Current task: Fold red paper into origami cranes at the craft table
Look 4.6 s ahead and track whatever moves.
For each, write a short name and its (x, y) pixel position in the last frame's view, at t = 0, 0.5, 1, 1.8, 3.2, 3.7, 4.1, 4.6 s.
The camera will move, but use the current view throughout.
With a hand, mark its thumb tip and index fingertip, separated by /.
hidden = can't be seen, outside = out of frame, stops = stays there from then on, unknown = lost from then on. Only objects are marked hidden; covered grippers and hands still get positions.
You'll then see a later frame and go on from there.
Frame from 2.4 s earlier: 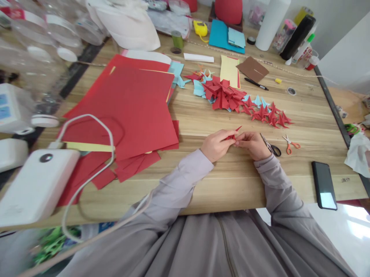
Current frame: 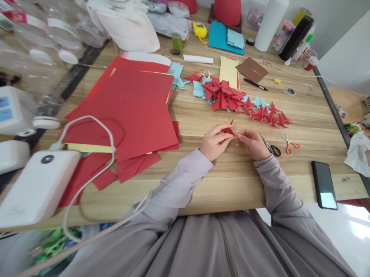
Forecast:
small red origami crane: (230, 130) (228, 128) (232, 130) (231, 130) (231, 134) (232, 136) stops
left hand: (232, 137)/(234, 137) (232, 135)/(232, 134) (236, 141)/(236, 137) (222, 126)/(220, 109) (231, 131)/(228, 130) (234, 136)/(233, 129) (231, 131)/(229, 127) (235, 140)/(233, 137)
right hand: (237, 135)/(237, 138) (238, 134)/(239, 135) (239, 134)/(240, 130) (240, 132)/(241, 132) (235, 136)/(234, 136) (236, 136)/(232, 138) stops

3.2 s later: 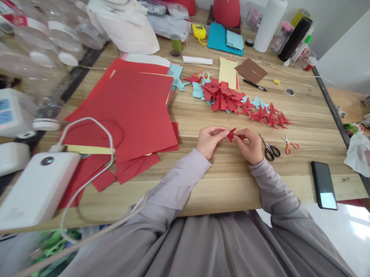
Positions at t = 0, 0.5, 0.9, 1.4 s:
left hand: (231, 132)/(227, 131) (233, 137)/(232, 130) (230, 132)/(228, 127) (234, 141)/(233, 138)

